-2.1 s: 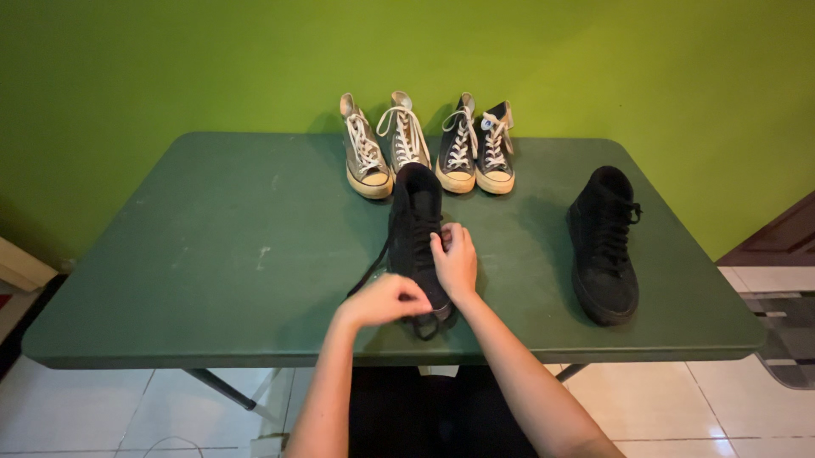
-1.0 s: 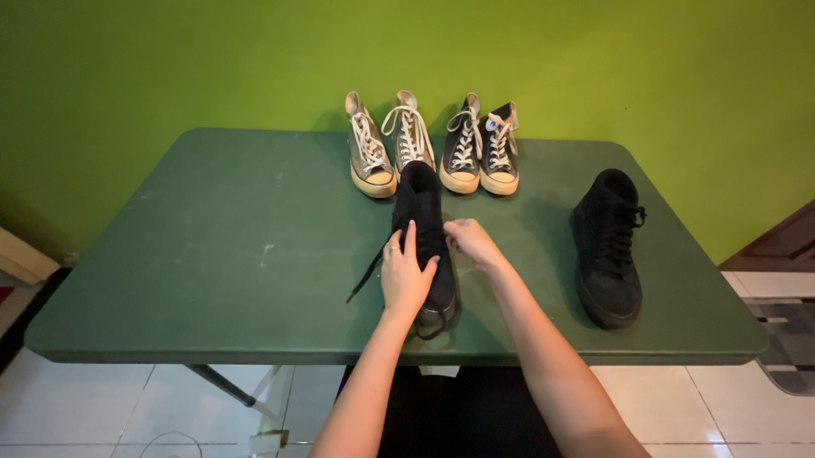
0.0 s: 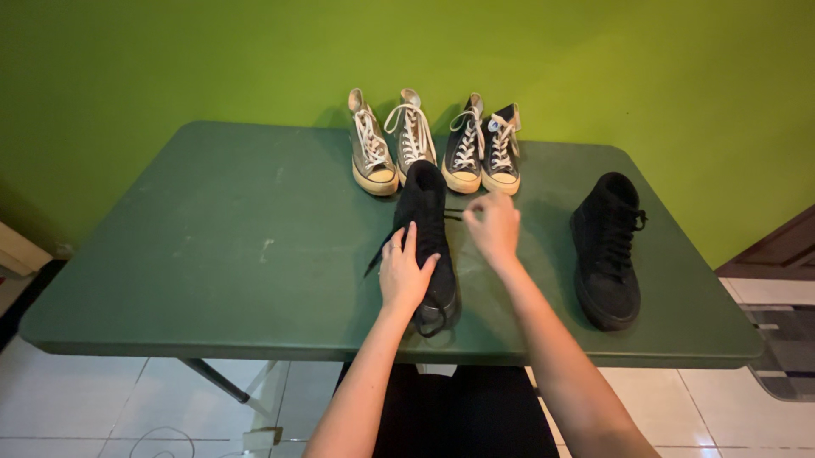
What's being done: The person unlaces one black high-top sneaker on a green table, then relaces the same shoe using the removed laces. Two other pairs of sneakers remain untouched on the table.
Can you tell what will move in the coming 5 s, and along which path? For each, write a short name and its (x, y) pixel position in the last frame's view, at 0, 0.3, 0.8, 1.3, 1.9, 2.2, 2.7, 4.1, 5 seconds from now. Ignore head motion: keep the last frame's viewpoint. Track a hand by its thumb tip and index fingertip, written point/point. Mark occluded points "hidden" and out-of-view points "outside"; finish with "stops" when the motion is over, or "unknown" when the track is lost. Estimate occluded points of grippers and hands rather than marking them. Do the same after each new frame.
black shoelace: (455, 214) (465, 218) (438, 217) (433, 215) (480, 217) (486, 220) (479, 236) (429, 232) (446, 228)
left hand: (436, 257)/(412, 222) (437, 257)/(411, 224) (436, 256)/(411, 223) (429, 254)/(408, 223) (426, 253)/(409, 225) (425, 252)/(409, 226) (416, 250)/(404, 228) (402, 226)/(400, 222) (437, 219)/(435, 217)
right hand: (469, 213)/(474, 211) (485, 222)/(488, 220) (442, 209)/(444, 204) (429, 214)/(432, 209) (510, 207)/(519, 210) (521, 220)/(531, 222) (516, 246)/(520, 249) (440, 232)/(451, 227) (440, 234)/(452, 226)

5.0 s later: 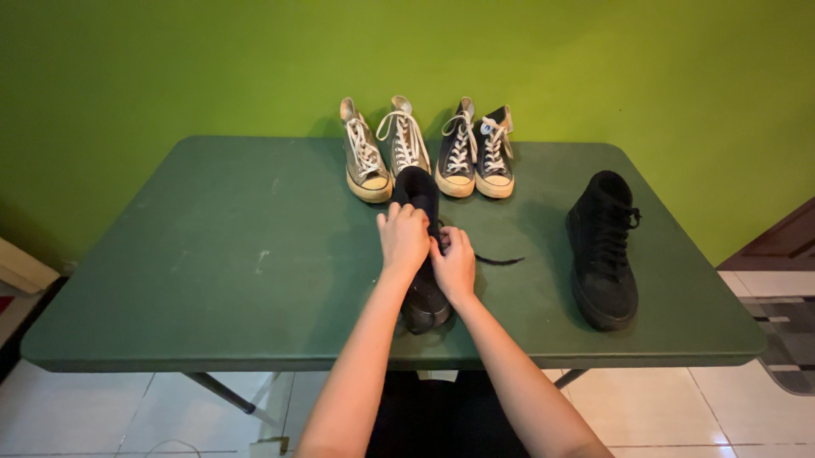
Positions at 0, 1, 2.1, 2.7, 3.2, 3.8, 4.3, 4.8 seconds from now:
black shoelace: (436, 233) (435, 230) (342, 252) (336, 278) (412, 245) (418, 244) (450, 267) (432, 242)
left hand: (426, 224)/(424, 222) (428, 223)/(426, 212) (279, 226)/(280, 227) (400, 243)/(392, 236) (411, 236)/(401, 245) (414, 244)/(406, 248) (492, 308)/(475, 305) (430, 251)/(429, 257)

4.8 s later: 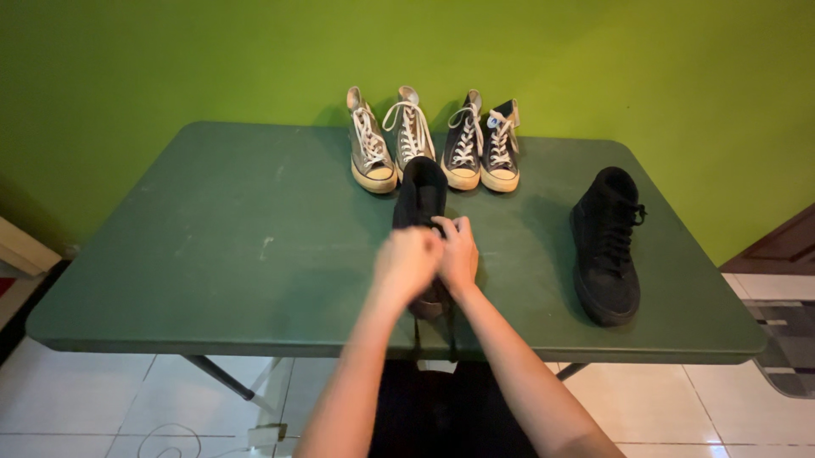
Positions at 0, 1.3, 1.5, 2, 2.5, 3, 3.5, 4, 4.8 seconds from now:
black shoelace: (439, 234) (429, 252) (424, 243) (426, 251) (429, 256) (425, 247) (418, 253) (420, 266) (440, 280)
left hand: (437, 243)/(436, 249) (424, 239)/(414, 244) (414, 204)/(402, 210) (411, 218)/(406, 223) (440, 284)/(434, 283) (420, 214)/(410, 217) (411, 248)/(405, 251) (430, 305)/(425, 300) (430, 391)/(431, 382)

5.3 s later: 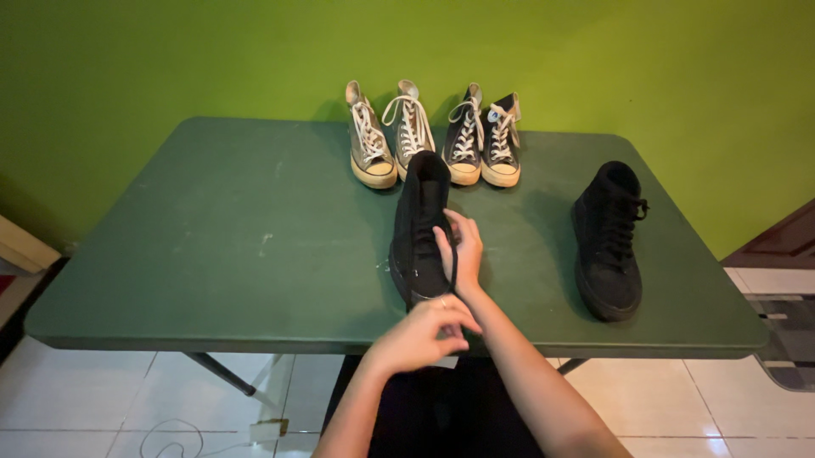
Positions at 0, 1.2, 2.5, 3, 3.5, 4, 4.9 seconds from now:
black high-top sneaker: (420, 230) (424, 229) (424, 223) stops
black shoelace: (453, 267) (425, 228) (417, 228) (460, 219) (417, 215) (459, 219) (384, 229)
left hand: (464, 347)/(475, 334) (374, 234)/(376, 226) (408, 239)/(402, 224) (444, 219)/(439, 214) (363, 221)/(358, 223) (426, 217)/(425, 207) (313, 225)/(309, 228)
right hand: (436, 229)/(446, 212) (448, 226)/(445, 218) (411, 241)/(409, 234) (426, 259)/(429, 248) (432, 258)/(430, 249) (428, 261)/(435, 246) (406, 283)/(432, 252)

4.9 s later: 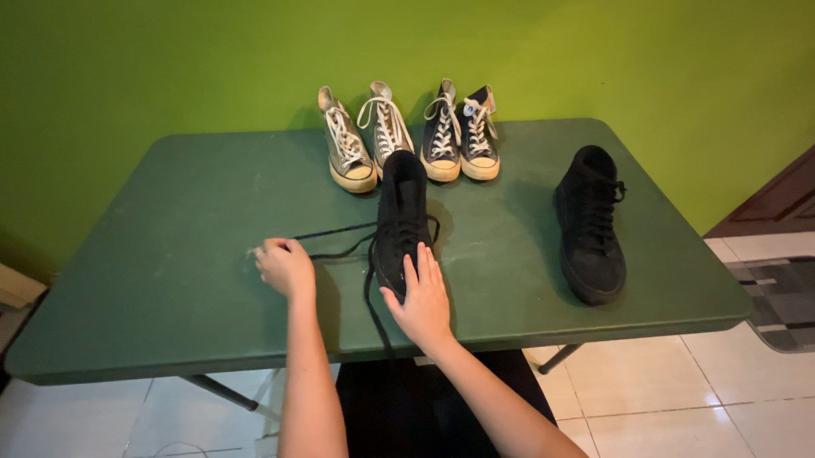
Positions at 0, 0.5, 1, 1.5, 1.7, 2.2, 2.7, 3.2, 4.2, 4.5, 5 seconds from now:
black shoelace: (341, 242) (346, 253) (349, 237) (302, 265) (302, 265) (310, 260) (392, 231) (398, 231) (446, 218) (413, 233) (404, 227)
left hand: (290, 240)/(286, 244) (407, 222)/(405, 214) (316, 220)/(315, 220) (316, 247)/(302, 237) (389, 255)/(380, 241) (400, 263)/(385, 240) stops
right hand: (385, 290)/(409, 257) (385, 292)/(407, 255) (385, 292)/(407, 259) (383, 290)/(407, 259) (400, 261)/(411, 248) (399, 223)/(400, 216) (442, 213)/(443, 212) (428, 215)/(432, 206) (500, 209)/(504, 212) (472, 216)/(480, 209) (412, 218)/(414, 213)

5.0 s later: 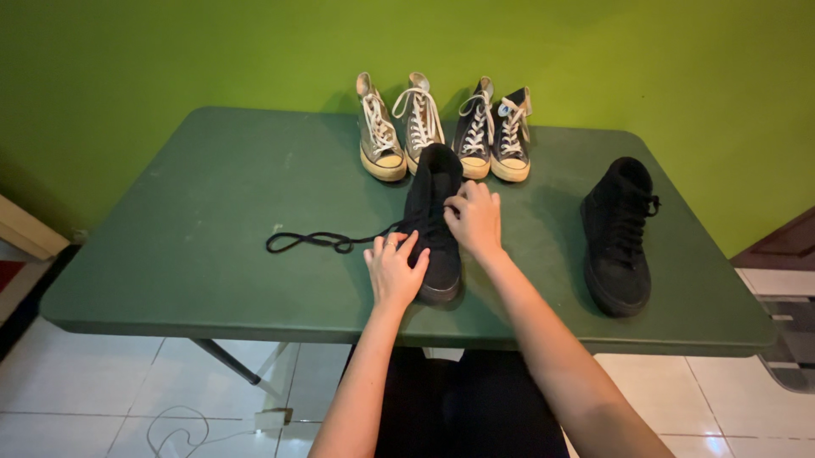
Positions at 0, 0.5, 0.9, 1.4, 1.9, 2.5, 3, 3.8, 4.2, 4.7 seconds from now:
black shoelace: (439, 219) (482, 225) (491, 240) (449, 228) (445, 223) (405, 227) (406, 232) (380, 228) (380, 235) (357, 241)
left hand: (426, 251)/(415, 234) (426, 251)/(415, 234) (425, 250)/(414, 234) (432, 227)/(428, 219) (445, 219)/(444, 218) (394, 230)/(391, 229) (441, 224)/(440, 219) (358, 221)/(352, 221) (443, 221)/(444, 213) (414, 212)/(413, 211)
right hand: (448, 210)/(450, 206) (529, 206)/(531, 206) (560, 225)/(563, 224) (476, 245)/(485, 226) (440, 256)/(458, 230) stops

